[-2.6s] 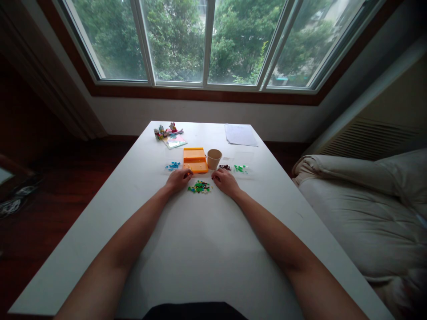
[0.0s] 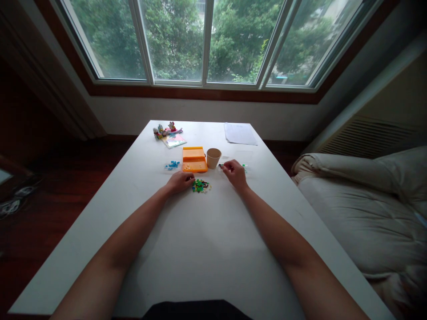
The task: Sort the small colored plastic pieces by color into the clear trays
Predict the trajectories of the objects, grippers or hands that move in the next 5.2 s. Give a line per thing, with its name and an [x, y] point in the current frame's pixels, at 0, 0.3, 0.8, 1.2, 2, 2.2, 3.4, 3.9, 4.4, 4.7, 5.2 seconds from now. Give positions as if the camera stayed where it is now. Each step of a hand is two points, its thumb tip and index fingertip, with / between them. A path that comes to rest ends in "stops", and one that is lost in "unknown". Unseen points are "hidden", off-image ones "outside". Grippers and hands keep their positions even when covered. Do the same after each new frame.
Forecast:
right hand: [224, 167]/[224, 168] [244, 161]/[244, 162] [210, 180]/[209, 181] [208, 182]/[208, 183] [222, 169]/[220, 167] [224, 166]/[223, 164] [207, 183]/[205, 183] [208, 183]/[206, 182] [208, 185]/[206, 184] [212, 178]/[210, 178] [222, 166]/[222, 166]

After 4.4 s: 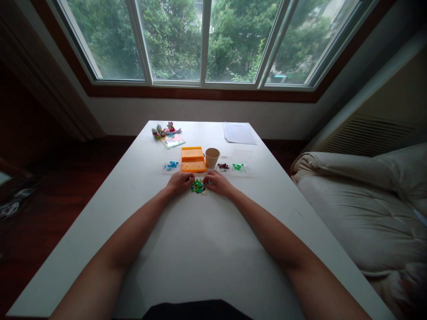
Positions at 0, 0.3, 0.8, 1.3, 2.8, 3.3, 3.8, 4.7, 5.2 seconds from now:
small dark brown plastic piece: hidden [210, 187] [210, 187] [210, 187] [208, 187] [214, 174] hidden hidden hidden
right hand: [206, 185]/[204, 184] [210, 178]/[208, 178] [220, 166]/[220, 165] [223, 164]/[224, 164] [210, 188]/[208, 188] [217, 173]/[217, 171] [221, 167]/[222, 165] [216, 174]/[214, 173] [208, 183]/[206, 181]

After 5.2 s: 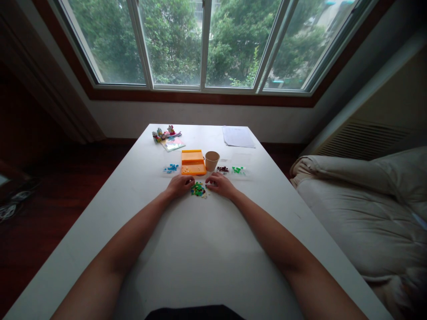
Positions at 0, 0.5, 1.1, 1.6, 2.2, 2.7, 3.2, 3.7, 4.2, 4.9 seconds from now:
right hand: [208, 186]/[206, 184] [208, 185]/[206, 185] [218, 172]/[218, 171] [224, 168]/[223, 164] [210, 181]/[209, 181] [208, 192]/[204, 192] [212, 187]/[207, 188] [208, 190]/[205, 187] [207, 188]/[205, 188] [213, 182]/[211, 182]

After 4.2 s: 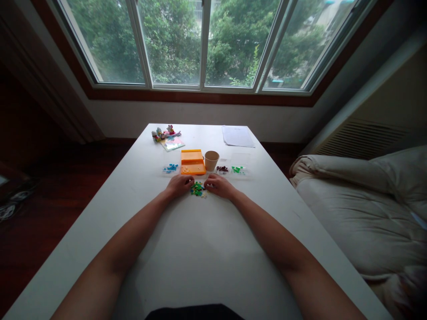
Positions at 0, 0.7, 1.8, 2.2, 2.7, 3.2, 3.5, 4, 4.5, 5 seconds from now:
right hand: [207, 188]/[205, 188] [213, 182]/[211, 182] [225, 168]/[223, 166] [213, 178]/[211, 177] [205, 188]/[205, 188] [207, 189]/[206, 188] [209, 183]/[208, 182] [222, 169]/[222, 167] [225, 167]/[224, 164] [217, 174]/[213, 173]

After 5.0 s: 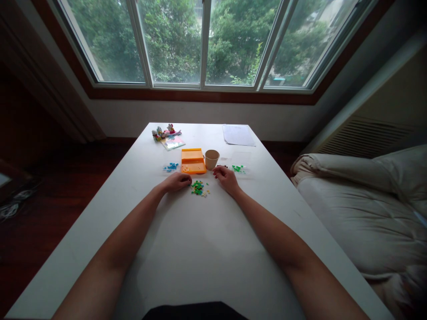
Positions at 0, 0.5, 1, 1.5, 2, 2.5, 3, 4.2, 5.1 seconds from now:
left hand: [190, 183]/[191, 185] [189, 184]/[190, 184] [175, 167]/[175, 166] [174, 167]/[174, 165] [178, 168]/[178, 166] [185, 174]/[186, 173] [192, 180]/[195, 179] [193, 185]/[195, 183] [195, 185]/[197, 184]
right hand: [217, 172]/[214, 171] [215, 175]/[211, 174] [208, 183]/[203, 183] [208, 184]/[203, 186] [207, 186]/[205, 184] [206, 187]/[204, 186] [214, 176]/[213, 175] [235, 165]/[233, 165] [227, 168]/[225, 168]

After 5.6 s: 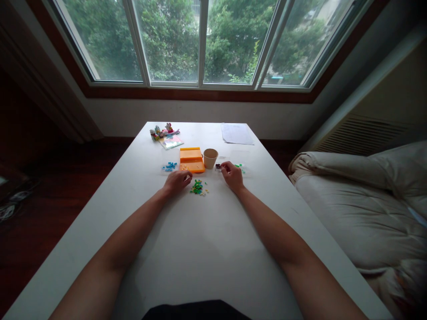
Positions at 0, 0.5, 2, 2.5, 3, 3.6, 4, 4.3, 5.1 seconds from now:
left hand: [190, 178]/[191, 178] [182, 168]/[181, 167] [183, 176]/[185, 174] [192, 179]/[195, 178] [193, 183]/[195, 184] [194, 183]/[199, 180] [194, 183]/[200, 181] [194, 182]/[198, 181] [192, 180]/[193, 180]
right hand: [224, 168]/[221, 167] [213, 176]/[210, 175] [211, 178]/[208, 178] [210, 177]/[209, 178] [208, 182]/[206, 181] [207, 183]/[206, 183] [209, 181]/[208, 181] [213, 181]/[209, 181] [210, 183]/[208, 183]

